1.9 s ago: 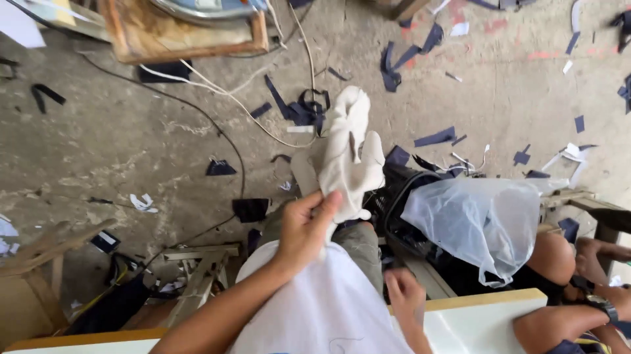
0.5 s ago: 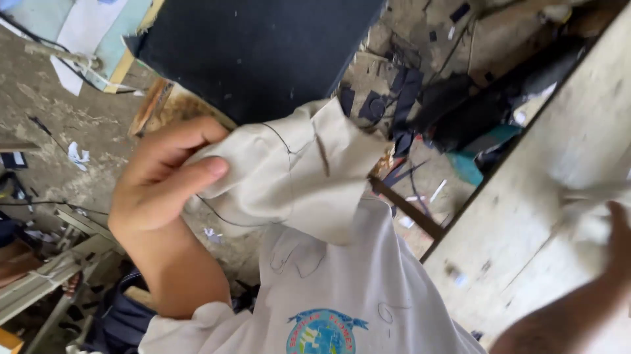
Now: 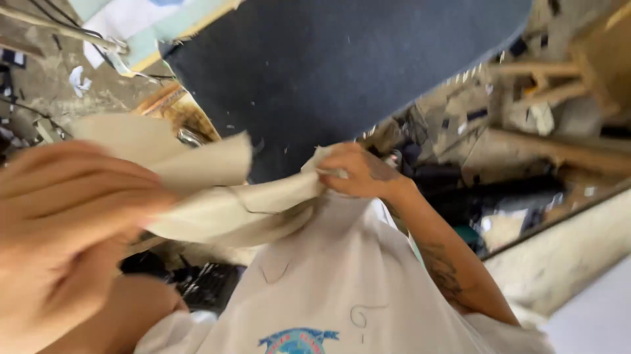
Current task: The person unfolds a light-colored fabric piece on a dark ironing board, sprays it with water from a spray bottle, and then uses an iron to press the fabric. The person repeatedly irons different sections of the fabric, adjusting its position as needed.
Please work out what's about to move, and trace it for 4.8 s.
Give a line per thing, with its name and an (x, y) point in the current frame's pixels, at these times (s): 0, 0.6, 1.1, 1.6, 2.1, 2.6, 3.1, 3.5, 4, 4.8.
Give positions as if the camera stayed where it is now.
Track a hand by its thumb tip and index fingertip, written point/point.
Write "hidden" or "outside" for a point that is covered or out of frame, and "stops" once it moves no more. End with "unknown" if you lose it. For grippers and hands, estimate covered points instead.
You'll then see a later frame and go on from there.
cream fabric piece: (222, 197) (350, 83) (343, 6) (345, 42) (348, 43) (352, 42) (353, 35) (351, 29) (356, 32) (360, 42)
left hand: (112, 208)/(170, 206) (203, 91)/(209, 73) (260, 107)/(255, 92) (302, 123)/(303, 128) (305, 137)/(310, 141) (327, 154)/(320, 153) (283, 179)/(280, 178) (288, 111)/(282, 114) (277, 113)/(281, 112) (312, 133)/(308, 137)
right hand: (321, 174)/(331, 179) (493, 1)/outside outside outside (475, 2)/outside outside outside/(509, 2) (472, 8)/(475, 13) outside/(487, 8) outside/(494, 1)

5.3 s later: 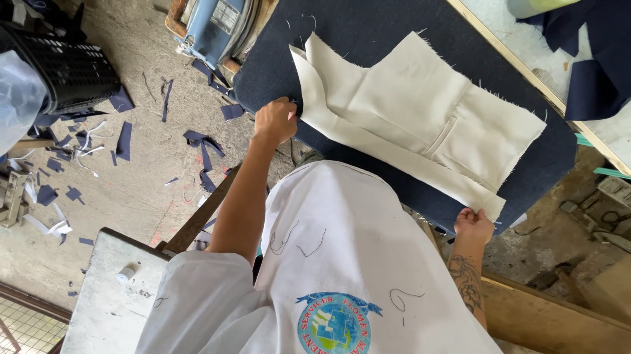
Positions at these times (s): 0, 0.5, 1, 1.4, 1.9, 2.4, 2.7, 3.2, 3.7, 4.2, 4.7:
cream fabric piece: (414, 120) (416, 122) (408, 118) (404, 118) (398, 118) (399, 119) (399, 118) (399, 122) (396, 121) (401, 119) (401, 123)
spray bottle with green and white nozzle: (540, 6) (540, 6) (540, 6) (540, 6) (540, 6) (540, 6) (540, 6) (540, 6) (540, 6) (540, 6) outside
left hand: (294, 117)/(294, 120) (313, 82)/(308, 79) (301, 77)/(287, 75) (288, 73)/(286, 78) (307, 113)/(293, 107) (311, 120)/(292, 105) (298, 111)/(288, 100) (297, 116)/(285, 104) (294, 109)/(285, 105) (295, 123)/(291, 107) (278, 123)/(277, 122)
right hand: (486, 211)/(482, 210) (471, 201)/(464, 207) (466, 210)/(463, 213) (468, 211)/(464, 216) (462, 215)/(458, 219) (466, 214)/(462, 220) (468, 212)/(460, 219) (460, 217)/(459, 225) (457, 219)/(465, 227) (551, 68)/(627, 57) outside

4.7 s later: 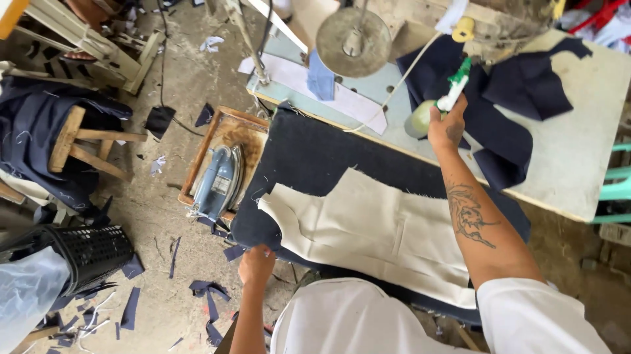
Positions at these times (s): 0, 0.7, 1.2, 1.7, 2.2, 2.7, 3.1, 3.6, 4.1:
cream fabric piece: (370, 231) (370, 231) (370, 231) (370, 231) (370, 231) (365, 223) (364, 229) (349, 220) (344, 217)
spray bottle with green and white nozzle: (437, 106) (443, 145) (408, 281) (359, 279) (336, 261) (360, 275) (370, 285) (316, 256) (303, 244)
left hand: (270, 254)/(270, 253) (278, 334)/(277, 334) (271, 272)/(273, 272) (285, 288)/(286, 287) (261, 227)/(263, 226) (291, 220)/(284, 219) (280, 222)/(280, 221) (272, 205)/(269, 206) (267, 204)/(263, 202)
right hand: (437, 108)/(460, 93) (448, 128)/(450, 127) (401, 283)/(386, 260) (358, 280)/(350, 274) (337, 263)/(333, 260) (365, 282)/(349, 271) (371, 289)/(355, 273) (319, 262)/(312, 255) (306, 244)/(303, 244)

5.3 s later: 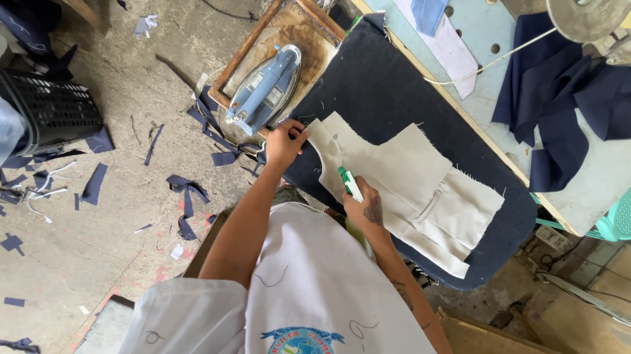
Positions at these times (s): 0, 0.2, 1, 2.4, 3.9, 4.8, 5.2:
spray bottle with green and white nozzle: (353, 195) (355, 207) (363, 230) (464, 245) (407, 270) (553, 267) (374, 252)
left hand: (307, 135)/(304, 130) (297, 154)/(298, 151) (313, 188)/(311, 187) (333, 204)/(334, 190) (319, 211)/(316, 208) (304, 222)/(305, 215) (325, 216)/(316, 193)
right hand: (352, 194)/(349, 191) (354, 212)/(348, 207) (360, 230)/(358, 225) (458, 230)/(479, 224) (405, 273)/(395, 250) (520, 254)/(522, 229) (376, 260)/(366, 237)

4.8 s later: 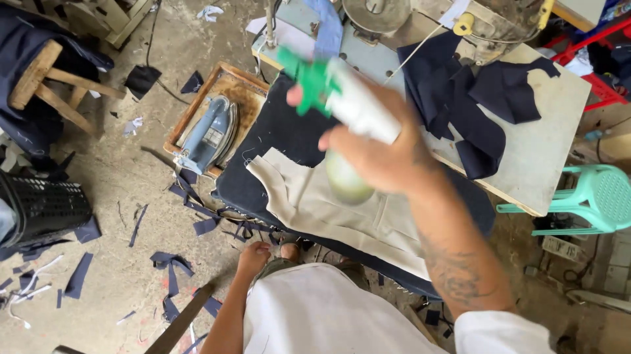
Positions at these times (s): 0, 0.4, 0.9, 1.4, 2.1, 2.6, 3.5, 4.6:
spray bottle with green and white nozzle: (350, 133) (330, 258) (349, 272) (331, 243) (327, 245) (318, 248) (349, 256) (366, 267)
left hand: (268, 253)/(270, 247) (283, 238)/(274, 220) (282, 240)/(286, 245) (288, 235)/(274, 224) (287, 242)/(276, 227) (285, 229)/(287, 231) (290, 228)/(287, 227) (304, 227)/(320, 219)
right hand: (330, 134)/(295, 96) (336, 267)/(322, 246) (346, 279)/(342, 258) (334, 250)/(322, 224) (333, 255)/(322, 236) (328, 255)/(317, 247) (357, 263)/(353, 262) (370, 281)/(362, 264)

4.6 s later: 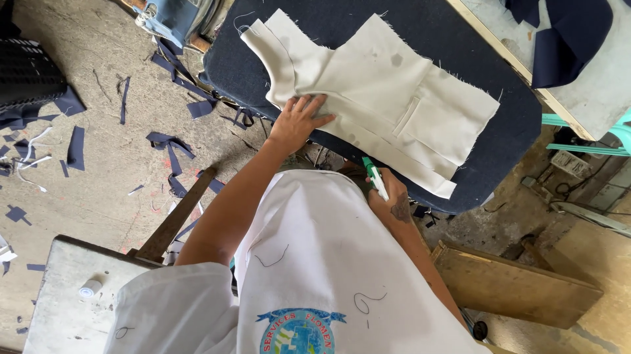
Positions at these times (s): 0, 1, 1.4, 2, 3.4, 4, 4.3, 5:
cream fabric piece: (375, 98) (379, 110) (380, 113) (382, 113) (383, 128) (454, 56) (475, 1) (379, 84)
spray bottle with green and white nozzle: (378, 183) (548, 147) (544, 154) stops
left hand: (310, 126)/(331, 119) (284, 114)/(285, 116) (292, 117)/(286, 118) (299, 112)/(291, 118) (282, 111)/(279, 118) outside outside (267, 82)/(264, 90)
right hand: (376, 192)/(371, 174) (547, 121)/(570, 128) (522, 155)/(557, 170) (413, 163)/(398, 174) unknown

